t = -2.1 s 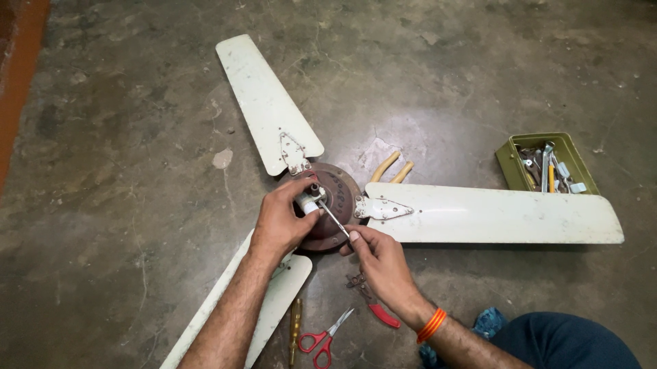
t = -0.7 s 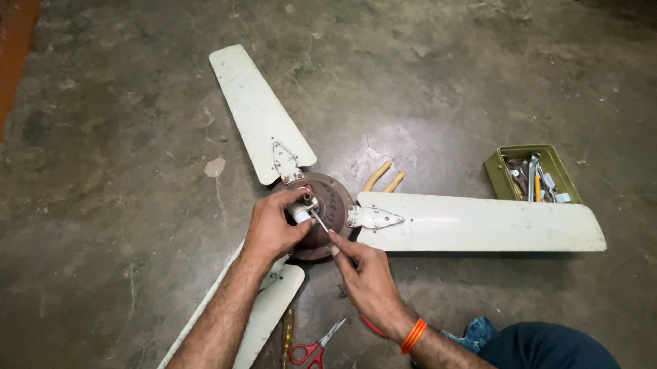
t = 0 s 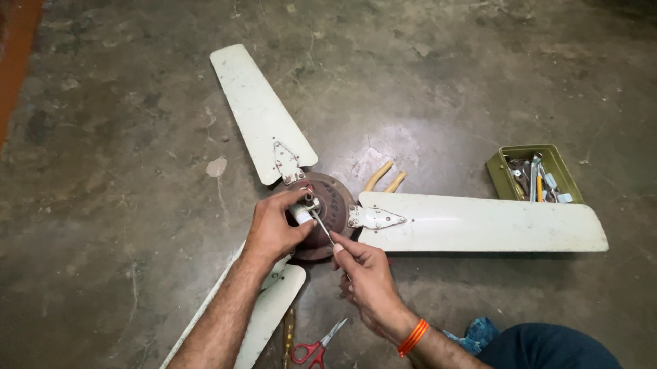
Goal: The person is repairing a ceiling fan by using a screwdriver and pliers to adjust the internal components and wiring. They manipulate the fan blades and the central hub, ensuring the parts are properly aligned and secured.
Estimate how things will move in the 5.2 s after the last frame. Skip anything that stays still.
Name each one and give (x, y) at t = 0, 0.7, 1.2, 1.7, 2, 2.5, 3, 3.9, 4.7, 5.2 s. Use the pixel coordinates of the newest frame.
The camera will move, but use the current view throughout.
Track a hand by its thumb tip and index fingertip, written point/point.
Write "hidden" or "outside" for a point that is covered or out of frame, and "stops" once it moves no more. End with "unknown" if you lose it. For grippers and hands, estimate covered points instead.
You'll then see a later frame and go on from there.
black-handled screwdriver: (333, 243) (341, 241) (341, 242) (343, 239) (338, 238) (336, 238) (338, 241) (345, 241) (354, 233) (359, 230)
left hand: (311, 222)/(310, 190) (315, 221)/(310, 189) (313, 220)/(310, 186) (315, 220)/(312, 186) (315, 220)/(312, 187) (315, 220)/(311, 185) (315, 220)/(310, 187) (314, 222)/(313, 184) (313, 222)/(303, 181) (312, 218)/(286, 194)
right hand: (338, 251)/(330, 235) (344, 249)/(337, 231) (343, 252)/(336, 231) (345, 250)/(340, 228) (341, 251)/(335, 228) (341, 252)/(337, 230) (341, 247)/(332, 232) (354, 244)/(341, 230) (349, 250)/(350, 233) (351, 244)/(358, 231)

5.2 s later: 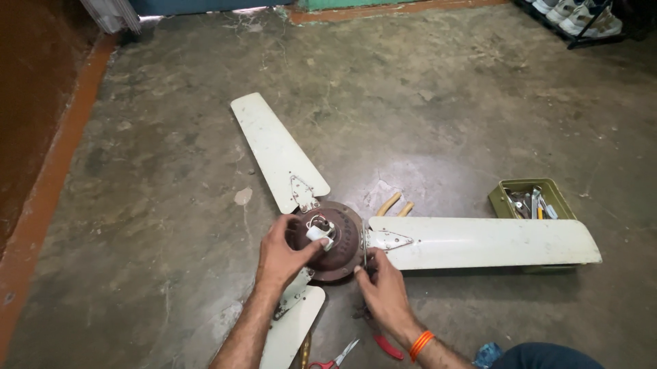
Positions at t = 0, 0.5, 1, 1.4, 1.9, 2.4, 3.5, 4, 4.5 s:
three-blade ceiling fan: (325, 241) (322, 237) (323, 239) (327, 240) (331, 246) (331, 247) (338, 251) stops
black-handled screwdriver: (366, 255) (392, 237) (387, 239) (390, 244) (393, 252) (382, 243) (381, 246) (383, 239) (394, 228)
left hand: (324, 244)/(300, 222) (297, 264)/(278, 261) (294, 260)/(284, 263) (295, 255)/(279, 234) (314, 278)/(289, 228) (325, 292)/(300, 223) (363, 287)/(310, 221) stops
right hand: (359, 269)/(366, 257) (373, 270)/(397, 228) (375, 285)/(386, 229) (366, 284)/(390, 244) (377, 294)/(396, 254) (361, 276)/(375, 252) (370, 273)/(375, 256) (384, 260)/(379, 232) (402, 233)/(397, 219)

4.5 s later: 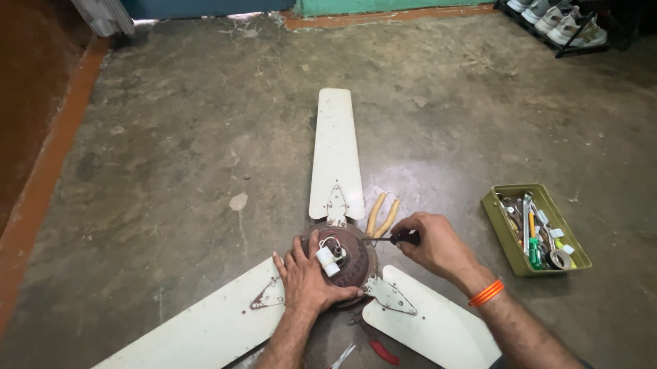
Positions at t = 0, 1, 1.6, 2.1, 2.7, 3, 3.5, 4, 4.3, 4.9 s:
black-handled screwdriver: (393, 238) (396, 232) (395, 232) (381, 228) (381, 232) (376, 234) (375, 233) (378, 235) (388, 233) (377, 298)
left hand: (360, 297)/(311, 232) (356, 296)/(310, 233) (357, 296)/(311, 232) (355, 298)/(311, 232) (357, 300)/(314, 232) (357, 300)/(312, 234) (357, 299)/(312, 236) (359, 297)/(311, 234) (338, 307)/(300, 239) (340, 312)/(291, 259)
right hand: (401, 244)/(395, 230) (403, 237)/(398, 229) (400, 237)/(393, 228) (383, 232)/(373, 221) (389, 230)/(397, 226) (381, 230)/(388, 227) (381, 229)/(387, 227) (382, 231)/(387, 229) (391, 235)/(390, 230) (379, 307)/(376, 300)

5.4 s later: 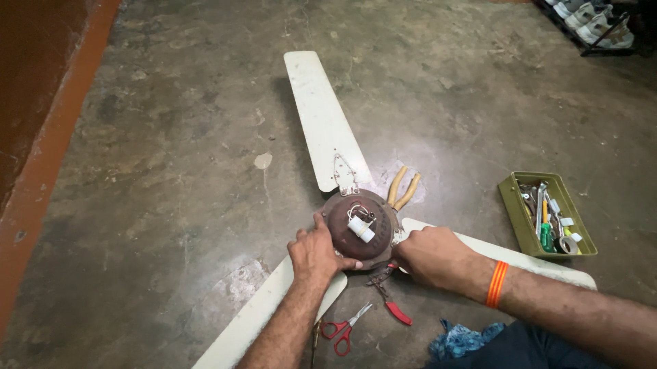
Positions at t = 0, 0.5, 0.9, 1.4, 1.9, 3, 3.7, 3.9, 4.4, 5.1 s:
black-handled screwdriver: (395, 258) (392, 260) (393, 261) (384, 266) (380, 263) (388, 248) (336, 197) (336, 197) stops
left hand: (360, 269)/(314, 215) (362, 270)/(314, 217) (362, 269)/(314, 216) (355, 268)/(314, 212) (353, 268)/(316, 212) (324, 251)/(303, 235) (345, 255)/(316, 214) stops
right hand: (400, 264)/(410, 262) (401, 265)/(413, 263) (421, 273)/(409, 265) (407, 278)/(410, 277) (401, 276)/(402, 278) (392, 257)/(376, 243) (348, 203)/(344, 199) (346, 201)/(341, 197) (345, 200)/(339, 199) (346, 197)/(349, 199)

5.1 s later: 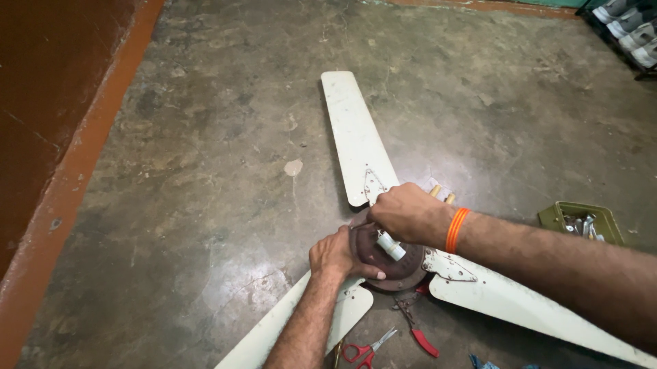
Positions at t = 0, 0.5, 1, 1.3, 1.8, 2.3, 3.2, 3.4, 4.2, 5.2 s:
black-handled screwdriver: (372, 221) (357, 222) (360, 220) (392, 198) (464, 248) (462, 250) (459, 248) (460, 250) (458, 253) (464, 265)
left hand: (379, 281)/(346, 235) (377, 280)/(350, 236) (378, 278)/(347, 237) (378, 279)/(346, 227) (396, 292)/(363, 211) stops
right hand: (387, 221)/(389, 222) (374, 224)/(378, 225) (370, 229)/(380, 225) (397, 200)/(398, 197) (475, 256)/(466, 249) (469, 257)/(463, 250) (466, 255)/(458, 249) (465, 258)/(458, 252) (474, 260)/(470, 257) (467, 268)/(464, 264)

